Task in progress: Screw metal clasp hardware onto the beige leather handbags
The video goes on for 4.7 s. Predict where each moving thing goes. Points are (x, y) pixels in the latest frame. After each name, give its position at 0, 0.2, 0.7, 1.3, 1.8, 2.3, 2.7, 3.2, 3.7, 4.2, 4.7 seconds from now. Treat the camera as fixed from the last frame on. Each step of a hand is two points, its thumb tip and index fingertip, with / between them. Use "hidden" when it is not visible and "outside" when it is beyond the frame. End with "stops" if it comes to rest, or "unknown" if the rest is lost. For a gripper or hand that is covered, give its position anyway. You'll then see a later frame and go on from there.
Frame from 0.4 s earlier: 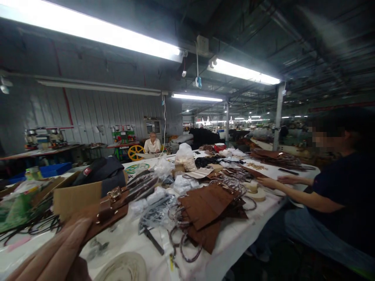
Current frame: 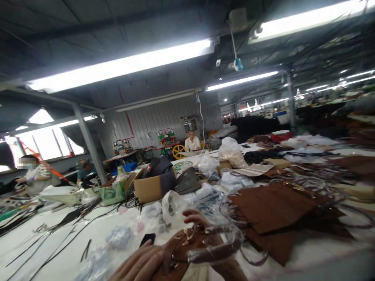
beige leather handbag panel with handle: (185, 258) (178, 280) outside outside outside outside outside outside outside (188, 280) (188, 275)
right hand: (190, 239)/(186, 227) (212, 262)/(201, 258) (202, 261)/(205, 247) outside (187, 250)/(190, 246) (189, 249)/(193, 246) (190, 249)/(196, 247) (191, 246)/(195, 245) (192, 247)/(190, 240) (191, 246)/(191, 242) (180, 223)/(179, 226)

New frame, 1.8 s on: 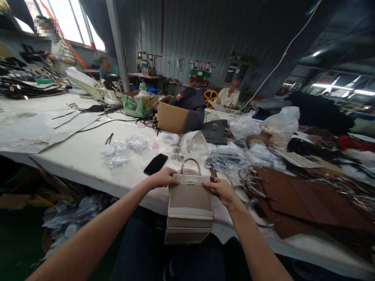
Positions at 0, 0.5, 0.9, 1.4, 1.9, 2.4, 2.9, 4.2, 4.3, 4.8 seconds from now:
beige leather handbag panel with handle: (190, 203) (191, 201) (190, 200) (189, 200) (189, 200) (191, 198) (192, 195) (190, 201) stops
left hand: (179, 184)/(177, 184) (177, 181)/(177, 180) (177, 181)/(179, 181) (178, 179)/(180, 173) (178, 181)/(183, 181) (184, 183)/(184, 181) (183, 183)/(184, 181) (185, 183)/(187, 180) stops
right hand: (202, 183)/(202, 181) (201, 182)/(203, 181) (201, 182)/(206, 183) (203, 181)/(205, 181) (203, 182)/(201, 176) (203, 182)/(201, 177) (200, 160)/(197, 162) (194, 180)/(190, 181) stops

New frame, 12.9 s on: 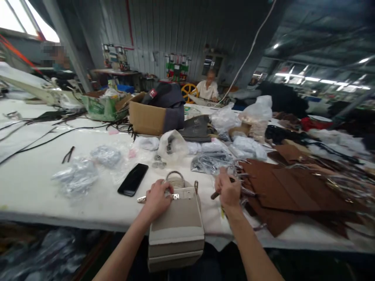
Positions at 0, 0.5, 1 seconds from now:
dark flat metal hand tool: (222, 189) (184, 187) (177, 187)
right hand: (223, 165)/(223, 184) (183, 170)/(185, 188) (176, 171)/(180, 188)

